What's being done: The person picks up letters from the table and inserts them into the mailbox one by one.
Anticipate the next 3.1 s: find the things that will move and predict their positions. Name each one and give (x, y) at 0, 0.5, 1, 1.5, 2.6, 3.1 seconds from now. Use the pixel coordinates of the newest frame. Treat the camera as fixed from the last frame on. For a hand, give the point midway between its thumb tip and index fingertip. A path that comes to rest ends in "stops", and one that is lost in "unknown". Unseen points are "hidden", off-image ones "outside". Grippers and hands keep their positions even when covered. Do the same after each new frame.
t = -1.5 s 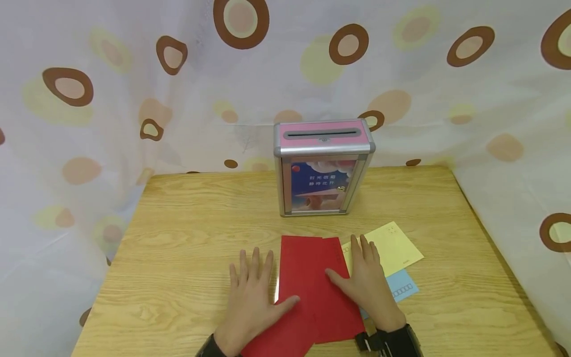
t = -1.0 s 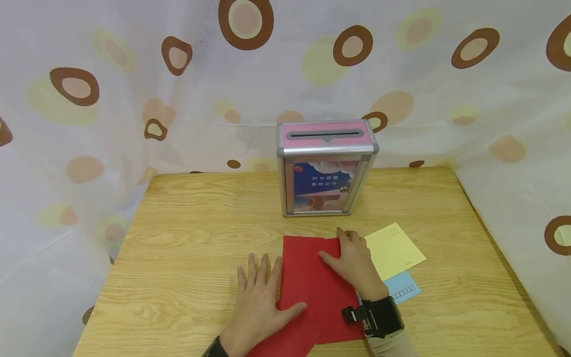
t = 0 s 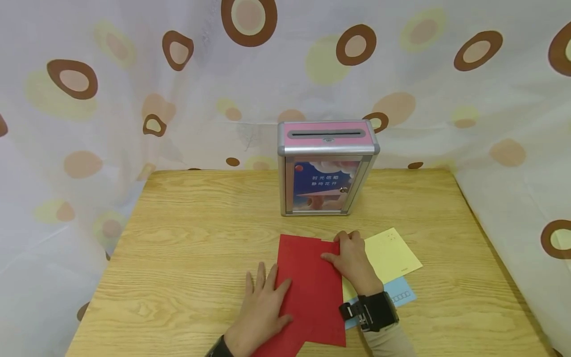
red envelope: (320, 291) (320, 291) (315, 274) (315, 258) (315, 231) hidden
left hand: (299, 294) (298, 295) (299, 285) (299, 278) (296, 244) unknown
right hand: (334, 248) (334, 243) (339, 231) unknown

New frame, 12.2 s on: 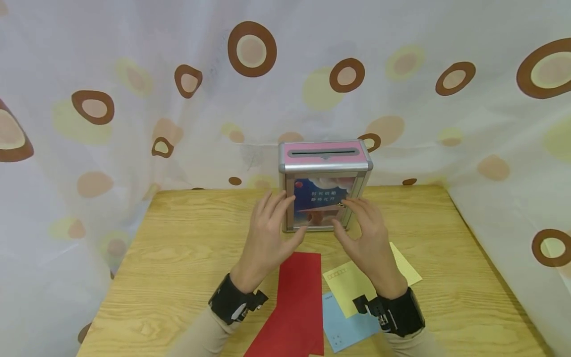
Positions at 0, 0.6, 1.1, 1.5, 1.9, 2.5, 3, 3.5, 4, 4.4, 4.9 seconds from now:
red envelope: (301, 300) (301, 300) (301, 300) (301, 300) (301, 300) (301, 300) (301, 299) (300, 300) (298, 292) (305, 273) (311, 250)
left hand: (306, 212) (297, 249) (298, 270) (298, 278) (301, 288) (302, 293) (301, 292) (294, 281) (289, 270) (294, 278) (300, 275)
right hand: (343, 211) (330, 249) (331, 261) (325, 255) (319, 255) (320, 258) (323, 253) (322, 253) (324, 246) (334, 233) (341, 216)

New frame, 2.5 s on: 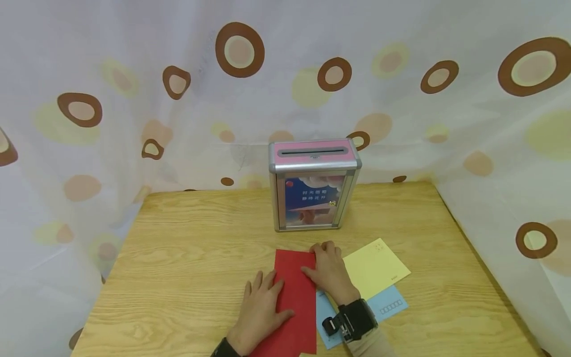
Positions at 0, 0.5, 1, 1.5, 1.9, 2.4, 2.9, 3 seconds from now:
red envelope: (294, 297) (294, 298) (293, 298) (291, 291) (296, 271) (302, 248) (310, 215) (312, 205)
left hand: (295, 291) (295, 291) (287, 280) (282, 269) (287, 277) (293, 274) (300, 240) (301, 233)
right hand: (313, 256) (315, 251) (314, 251) (316, 244) (325, 231) (331, 215) (336, 200) (337, 197)

